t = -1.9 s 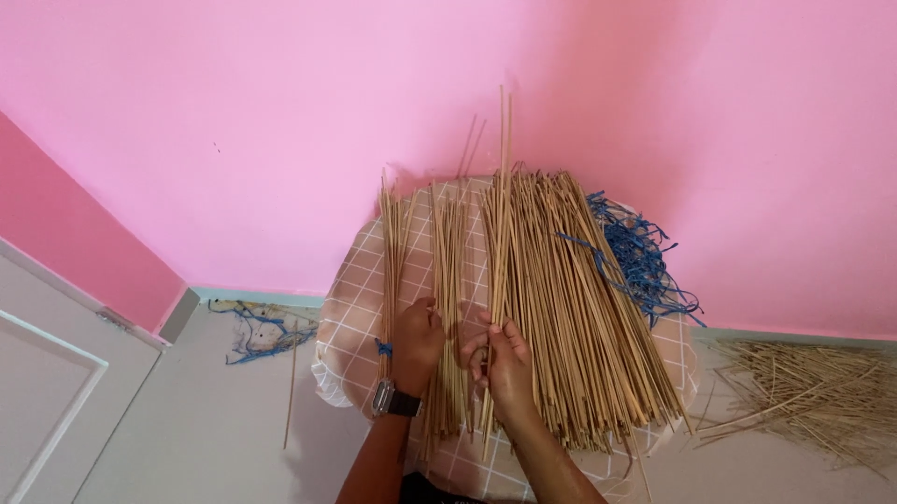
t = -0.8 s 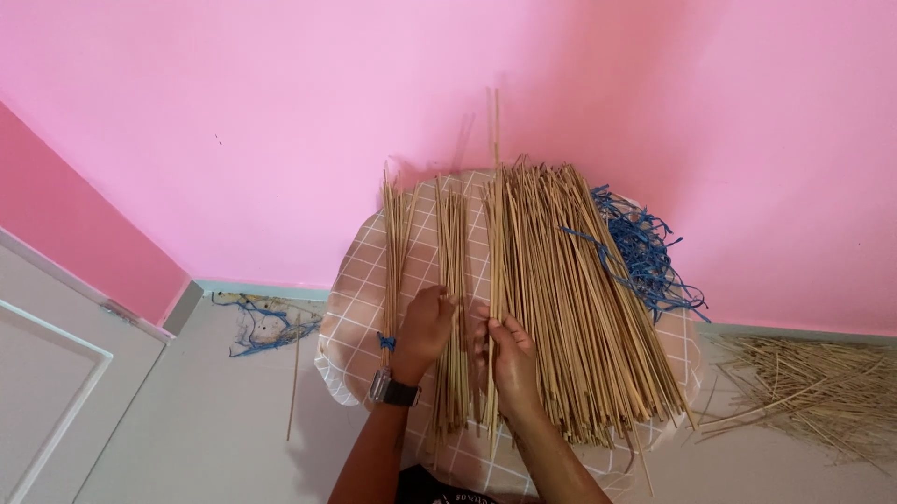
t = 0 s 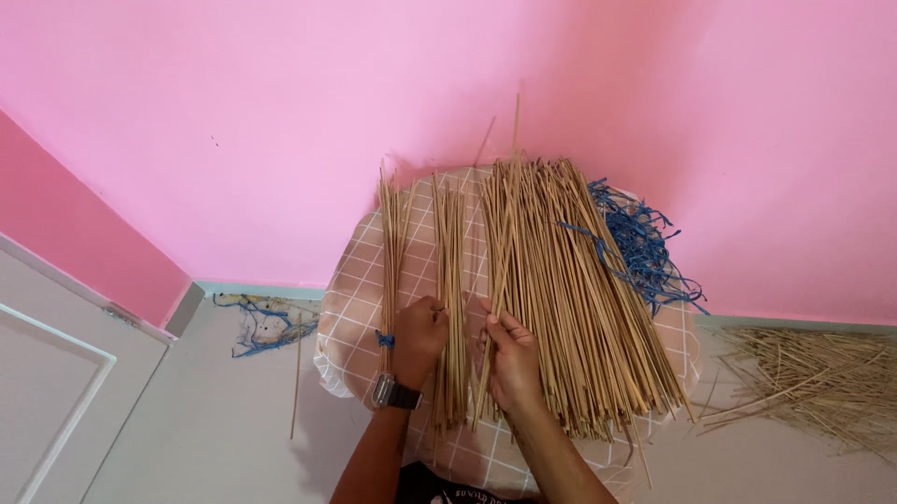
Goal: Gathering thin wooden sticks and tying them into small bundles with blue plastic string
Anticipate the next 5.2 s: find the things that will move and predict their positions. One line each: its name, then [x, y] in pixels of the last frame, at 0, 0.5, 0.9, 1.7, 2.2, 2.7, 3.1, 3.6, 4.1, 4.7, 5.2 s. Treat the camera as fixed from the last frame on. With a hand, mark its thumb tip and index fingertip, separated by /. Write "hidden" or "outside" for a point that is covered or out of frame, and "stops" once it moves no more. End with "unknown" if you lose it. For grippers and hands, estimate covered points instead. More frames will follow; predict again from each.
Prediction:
bundle of thin wooden sticks: [451, 297] [451, 297] [451, 297] [451, 297] [448, 310] [449, 308] [453, 304] [467, 316] [465, 349] [509, 370] [499, 368]
few loose wooden sticks: [500, 273] [462, 271] [489, 283] hidden hidden hidden hidden hidden hidden hidden hidden
left hand: [441, 305]/[443, 306] [472, 294]/[473, 295] [451, 292]/[451, 289] [424, 310]/[419, 294] [406, 322]/[414, 305] [332, 338]/[357, 325] [395, 337]/[400, 327] [381, 337]/[391, 327] [456, 370]/[441, 357] [438, 364]/[434, 363] [452, 397]/[450, 396]
right hand: [489, 318]/[483, 303] [480, 324]/[477, 313] [487, 329]/[486, 307] [566, 319]/[578, 293] [437, 284]/[454, 297] [442, 296]/[469, 278] [442, 297]/[450, 284] [465, 276]/[475, 281] [484, 280]/[488, 284] [478, 304]/[479, 299] [478, 297]/[470, 311]

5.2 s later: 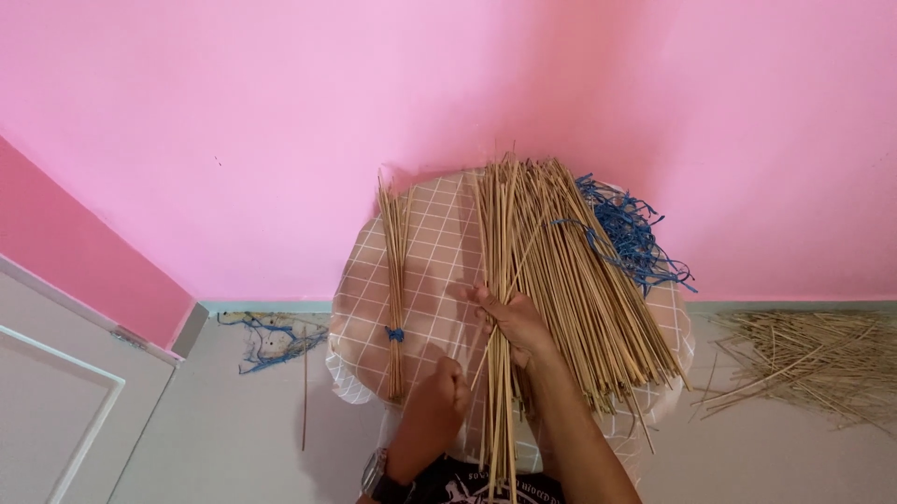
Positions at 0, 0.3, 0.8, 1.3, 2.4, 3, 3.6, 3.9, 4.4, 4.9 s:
bundle of thin wooden sticks: [500, 311] [510, 291] [541, 193] [453, 203] [476, 208] [480, 211] [482, 199] [501, 199] [482, 197] [488, 196]
left hand: [459, 388]/[458, 386] [480, 380]/[471, 351] [496, 342]/[477, 346] [485, 332]/[477, 330] [505, 335]/[489, 326] [499, 331]/[492, 330] [475, 315]/[490, 326] [466, 319]/[481, 311] [443, 328]/[463, 311] [497, 336]/[485, 324]
right hand: [480, 290]/[473, 306] [502, 268]/[490, 274] [489, 240]/[488, 266] [427, 282]/[433, 285] [436, 287]/[444, 268] [451, 296]/[441, 281] [453, 240]/[447, 229] [467, 241]/[462, 223] [431, 286]/[439, 238] [449, 287]/[447, 281]

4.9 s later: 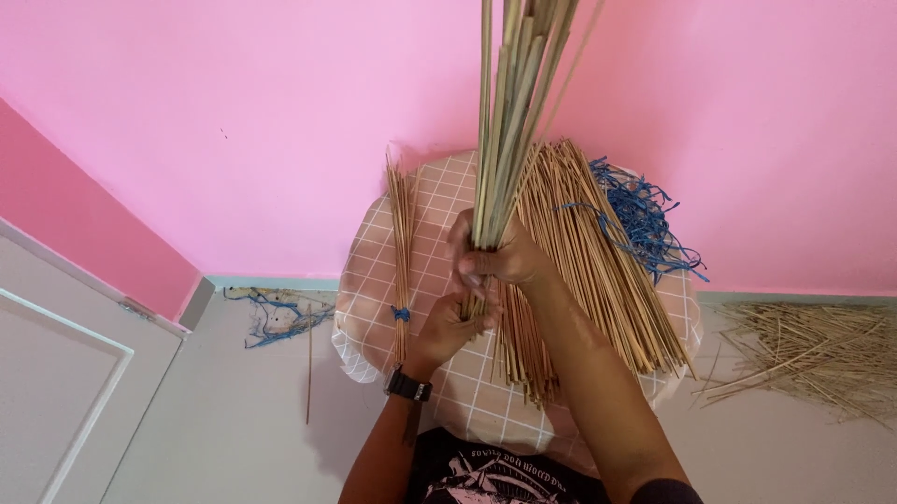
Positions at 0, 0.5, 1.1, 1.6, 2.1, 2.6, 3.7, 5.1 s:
bundle of thin wooden sticks: [500, 175] [471, 175] [508, 175] [485, 177] [485, 178] [489, 176] [477, 174] [642, 207]
right hand: [457, 268]/[455, 262] [434, 223]/[436, 211] [462, 239]/[454, 245] [444, 235]/[438, 222] [442, 244]/[440, 237] [447, 237]/[446, 243] [433, 235]/[458, 254] [527, 241]/[536, 274]

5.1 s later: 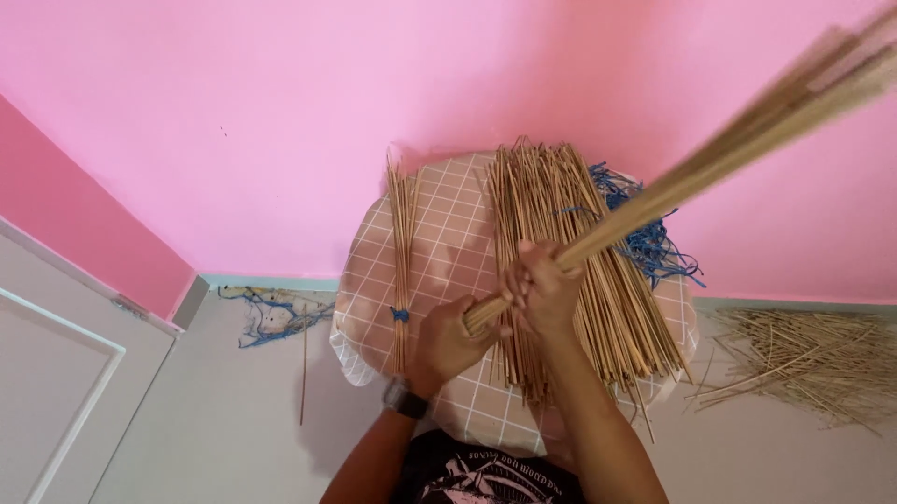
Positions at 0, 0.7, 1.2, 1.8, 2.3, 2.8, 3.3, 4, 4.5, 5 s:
bundle of thin wooden sticks: [638, 213] [697, 400] [584, 416] [632, 364] [621, 354] [593, 356] [544, 335] [526, 345] [508, 444] [532, 391]
piece of blue plastic string: [579, 211] [579, 211] [579, 211] [611, 245] [600, 251] [593, 206] [546, 296] [498, 298] [495, 394] [545, 358]
left hand: [507, 333]/[485, 320] [522, 316]/[513, 322] [546, 305]/[519, 313] [614, 235]/[615, 233] [585, 251]/[592, 241] [569, 199]/[568, 207] [484, 289]/[495, 292] [436, 331]/[442, 332] [490, 365]/[494, 380] [489, 358]/[493, 347]
right hand: [526, 244]/[534, 277] [564, 401]/[561, 356] [553, 378]/[529, 381] [639, 350]/[615, 346] [625, 353]/[600, 349] [595, 350]/[571, 352] [531, 312]/[526, 259] [511, 317]/[493, 293] [498, 446]/[505, 452] [537, 387]/[508, 364]

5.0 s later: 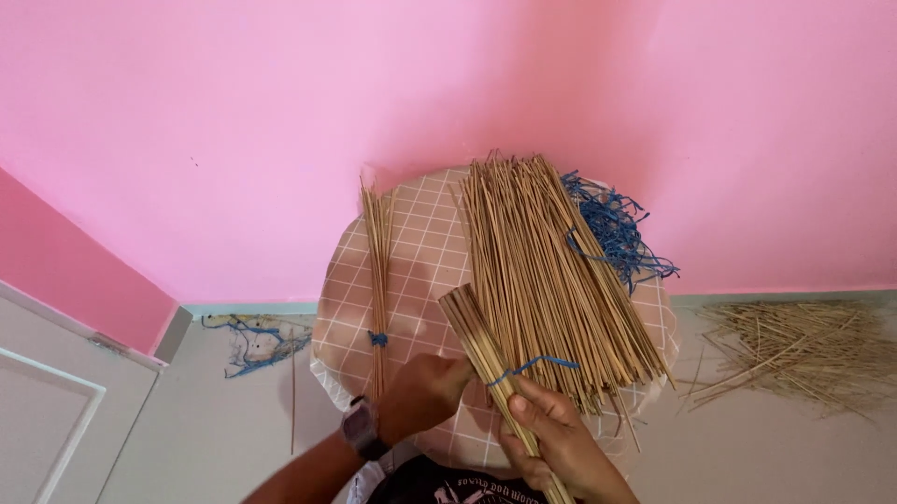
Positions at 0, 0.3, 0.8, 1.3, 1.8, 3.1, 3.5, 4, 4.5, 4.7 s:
bundle of thin wooden sticks: [512, 403] [603, 374] [519, 387] [486, 425] [478, 415] [489, 409] [477, 453] [514, 418] [506, 421] [502, 419]
piece of blue plastic string: [524, 368] [560, 356] [492, 375] [471, 379] [450, 382] [477, 367] [465, 420] [516, 379] [501, 386] [497, 387]
left hand: [469, 373]/[473, 361] [438, 407]/[449, 397] [498, 389]/[514, 381] [428, 325]/[458, 331] [439, 308]/[444, 345] [438, 385]/[443, 396] [454, 414]/[420, 416] [458, 366]/[488, 360] [461, 427]/[467, 416] [460, 426]/[461, 422]
right hand: [515, 399]/[487, 378] [601, 353]/[590, 377] [522, 379]/[494, 356] [489, 422]/[462, 426] [458, 406]/[453, 401] [468, 396]/[454, 346] [465, 454]/[441, 437] [513, 418]/[485, 380] [504, 421]/[481, 399] [500, 419]/[478, 390]

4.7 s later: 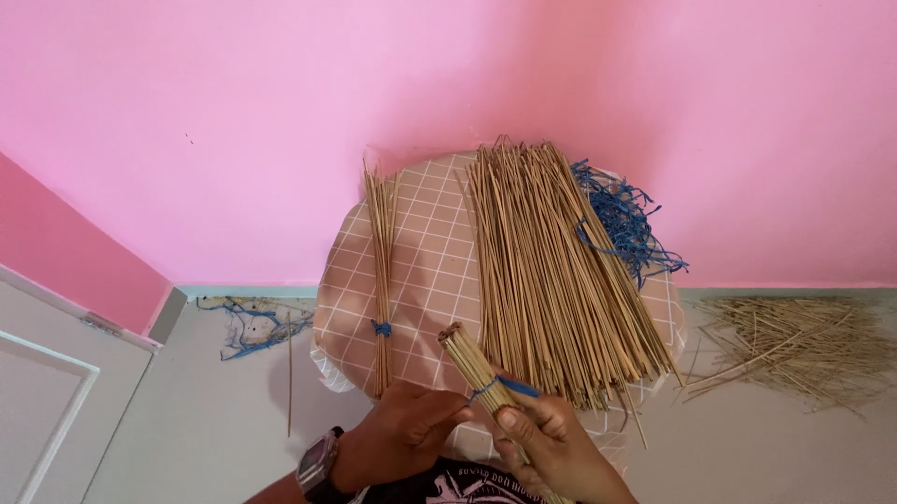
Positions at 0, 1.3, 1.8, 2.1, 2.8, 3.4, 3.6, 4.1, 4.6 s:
piece of blue plastic string: [502, 381] [505, 374] [498, 366] [484, 363] [468, 354] [459, 344] stops
left hand: [464, 420]/[465, 417] [478, 372]/[488, 369] [493, 378]/[477, 388] [476, 368]/[463, 385] [468, 374]/[465, 365] [457, 361]/[452, 355] [455, 360]/[434, 348] [461, 358]/[447, 348] [459, 363]/[442, 358]
right hand: [503, 413]/[481, 382] [522, 394]/[484, 397] [501, 373]/[492, 392] [482, 363]/[477, 353] [469, 354]/[467, 349] [461, 347]/[465, 342] [459, 344]/[459, 342] [464, 352]/[449, 339] [464, 350]/[456, 350]

